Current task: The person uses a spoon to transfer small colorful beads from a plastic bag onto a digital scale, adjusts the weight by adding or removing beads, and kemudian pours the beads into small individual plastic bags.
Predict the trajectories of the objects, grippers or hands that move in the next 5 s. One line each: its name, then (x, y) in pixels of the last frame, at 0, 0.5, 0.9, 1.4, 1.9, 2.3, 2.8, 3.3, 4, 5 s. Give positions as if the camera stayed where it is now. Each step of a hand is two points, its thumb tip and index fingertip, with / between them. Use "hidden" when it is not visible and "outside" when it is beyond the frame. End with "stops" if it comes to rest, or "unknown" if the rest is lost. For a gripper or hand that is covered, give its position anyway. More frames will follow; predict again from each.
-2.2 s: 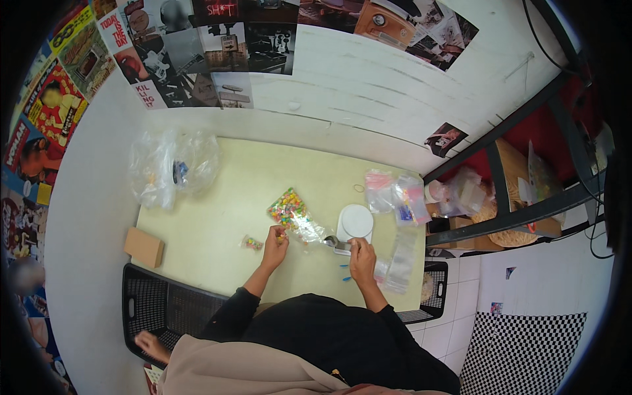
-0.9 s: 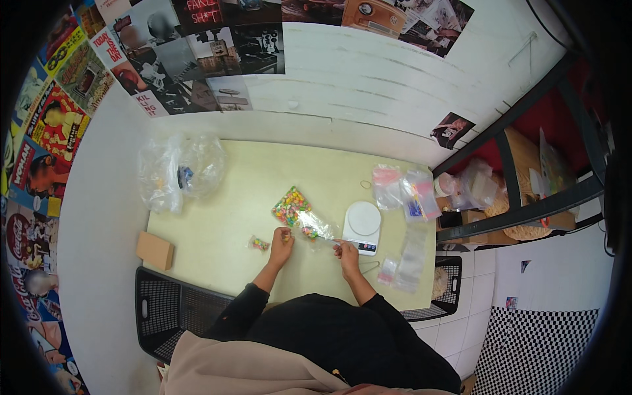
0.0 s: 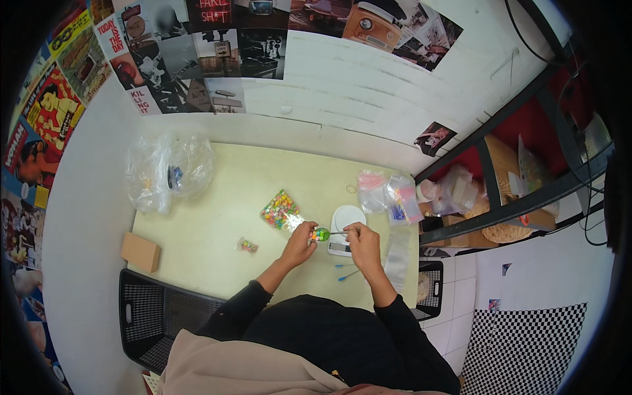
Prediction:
small zip bag of beads: (312, 237) (308, 233) (305, 233) (316, 238) (321, 238) (316, 246) (302, 247) (297, 245) (328, 242) (327, 252)
left hand: (314, 242)/(315, 226) (315, 240)/(314, 222) (313, 240)/(311, 219) (322, 245)/(322, 222) (319, 240)/(312, 231) (314, 242)/(310, 241) (297, 243)/(295, 242) (283, 241)/(283, 241) (305, 246)/(305, 242) (322, 260)/(324, 252)
right hand: (352, 229)/(347, 229) (334, 237)/(336, 234) (361, 218)/(365, 220) (325, 235)/(329, 233) (329, 236)/(333, 237) (322, 247)/(326, 246) (327, 241)/(328, 241) (313, 251)/(316, 247) (323, 247)/(326, 243) (329, 251)/(331, 248)

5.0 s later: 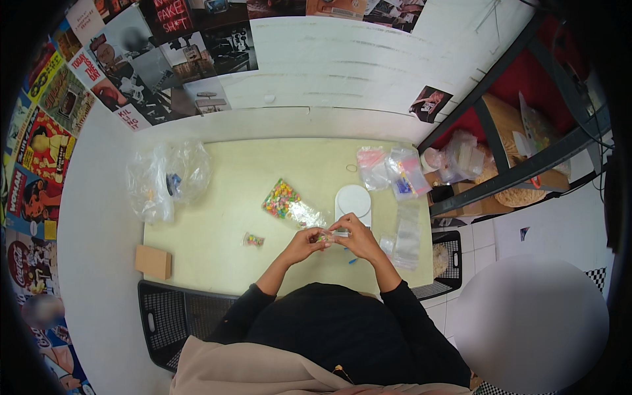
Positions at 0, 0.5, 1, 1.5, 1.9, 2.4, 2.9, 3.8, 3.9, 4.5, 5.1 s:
metal spoon: hidden (367, 257) (380, 259) (389, 266) (395, 271) (402, 277) (405, 280) (361, 265) stops
small zip bag of beads: (325, 238) (334, 243) (307, 255) (251, 258) (209, 269) stops
small zip bag of beads: hidden hidden hidden (384, 251) (384, 254) (388, 248) (391, 247) (345, 236) stops
left hand: (329, 245)/(330, 236) (320, 235)/(323, 227) (305, 247)/(305, 239) (241, 259)/(238, 258) (237, 253)/(232, 248) (272, 249)/(269, 234) (218, 255)/(214, 244) (343, 241)/(344, 234) (342, 240)/(343, 233) (337, 236)/(337, 232) (345, 242)/(350, 225)
right hand: (334, 235)/(336, 231) (339, 234)/(343, 232) (358, 232)/(360, 228) (379, 257)/(384, 254) (385, 256)/(389, 255) (391, 247)/(396, 248) (395, 248)/(398, 249) (343, 236)/(346, 237) (343, 236)/(346, 237) stops

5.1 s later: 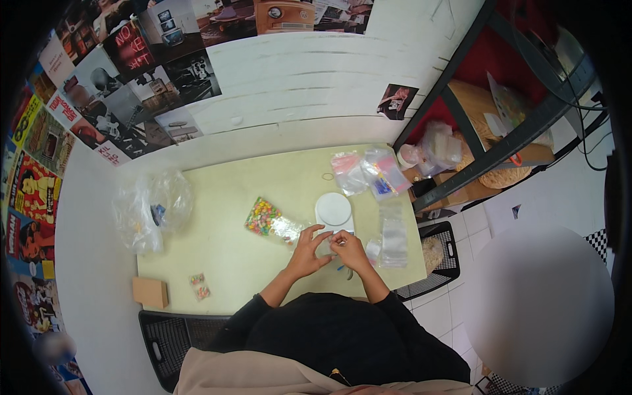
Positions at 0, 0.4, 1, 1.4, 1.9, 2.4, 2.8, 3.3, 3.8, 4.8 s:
metal spoon: (351, 272) (337, 260) (319, 244) (307, 234) (290, 233) (302, 227) (297, 223) (304, 224) (301, 243) (327, 237)
small zip bag of beads: (329, 243) (313, 245) (294, 249) (254, 238) (257, 236) (253, 236) (250, 233) (258, 247) (265, 250) (287, 249)
left hand: (328, 251)/(330, 234) (319, 251)/(314, 241) (301, 250)/(295, 247) (264, 236)/(258, 233) (267, 235)/(260, 231) (260, 232)/(256, 228) (258, 227)/(255, 226) (266, 243)/(261, 243) (272, 247)/(266, 246) (296, 249)/(287, 246)
right hand: (330, 245)/(332, 241) (321, 243)/(325, 240) (323, 237)/(322, 235) (315, 242)/(312, 239) (299, 244)/(292, 235) (310, 233)/(306, 227) (310, 232)/(306, 227) (315, 233)/(311, 228) (314, 239)/(309, 241) (350, 222)/(341, 230)

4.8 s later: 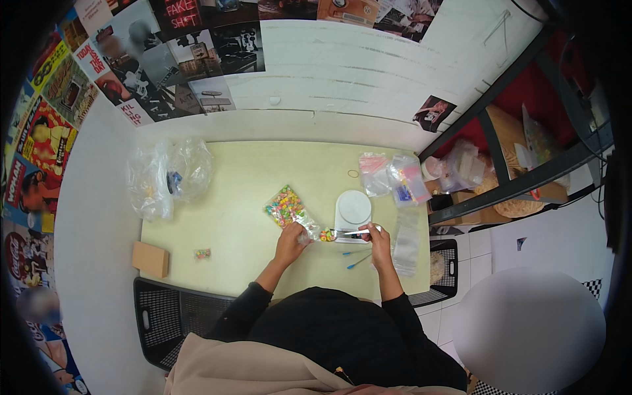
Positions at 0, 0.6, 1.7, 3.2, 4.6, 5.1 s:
metal spoon: (345, 233) (332, 230) (321, 234) (326, 235) (334, 234) (339, 227)
small zip bag of beads: (302, 238) (308, 233) (308, 234) (291, 248) (304, 240) (295, 237)
left hand: (311, 240)/(303, 235) (318, 234)/(309, 229) (319, 235)/(311, 228) (300, 247)/(291, 242) (310, 241)/(306, 234) (309, 238)/(299, 232)
right hand: (370, 223)/(360, 229) (346, 219)/(342, 225) (325, 239)/(326, 238) (337, 245)/(333, 244) (357, 219)/(350, 226) (347, 219)/(346, 225)

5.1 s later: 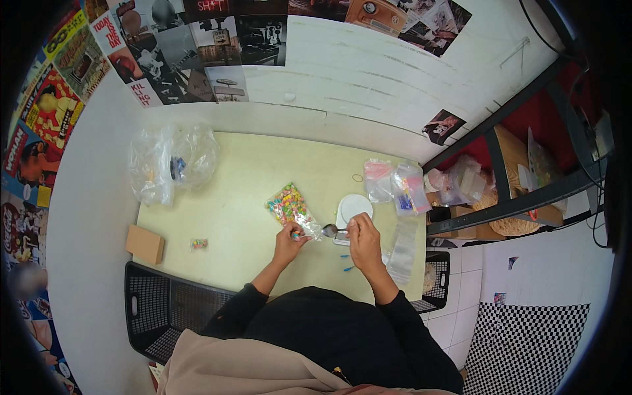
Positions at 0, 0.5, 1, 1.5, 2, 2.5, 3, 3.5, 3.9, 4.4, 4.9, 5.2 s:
metal spoon: (343, 229) (322, 237) (326, 242) (345, 240) (329, 235) (329, 232) (343, 234) (370, 231) (368, 226) (367, 234) (366, 243) (366, 250)
small zip bag of beads: (295, 235) (284, 240) (283, 241) (294, 236) (306, 236) (306, 234) (300, 229) (293, 228) (293, 227) (298, 229) (311, 231) (318, 236)
left hand: (310, 237)/(300, 231) (295, 241)/(285, 235) (294, 243)/(285, 236) (305, 237)/(298, 232) (311, 238)/(308, 229) (312, 236)/(309, 226) (315, 234)/(306, 220) (304, 231)/(298, 218) (304, 232)/(296, 217) (308, 233)/(299, 216) (316, 242)/(313, 224) (314, 241)/(313, 226)
right hand: (352, 222)/(350, 227) (331, 247)/(326, 244) (347, 241)/(337, 244) (374, 235)/(363, 239) (343, 229)/(340, 233) (344, 227)/(339, 232) (354, 227)/(350, 233) (337, 210)/(338, 210) (336, 214)/(337, 214) (316, 234)/(321, 233) (324, 225)/(326, 224) (326, 234)/(329, 234)

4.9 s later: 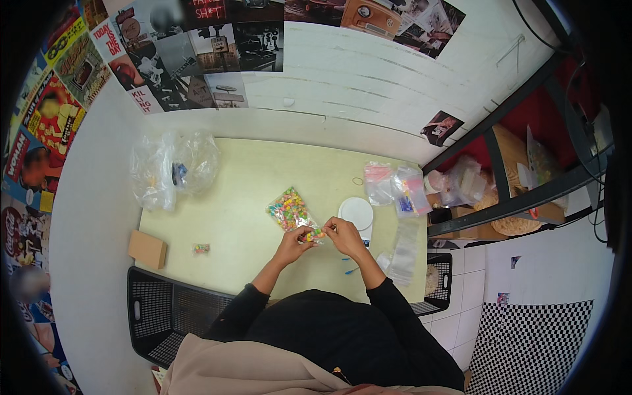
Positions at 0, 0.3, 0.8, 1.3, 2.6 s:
metal spoon: (367, 246) (366, 253) (369, 256) (376, 252) (341, 283)
small zip bag of beads: (312, 235) (319, 240) (319, 253) (333, 229) (315, 262)
left hand: (317, 246)/(314, 228) (315, 245)/(314, 229) (319, 248)/(320, 247) (312, 241)/(311, 228) (312, 254)/(310, 251)
right hand: (324, 229)/(327, 228) (327, 237)/(330, 237) (327, 244)/(329, 244) (339, 236)/(341, 235) (316, 255)/(318, 258)

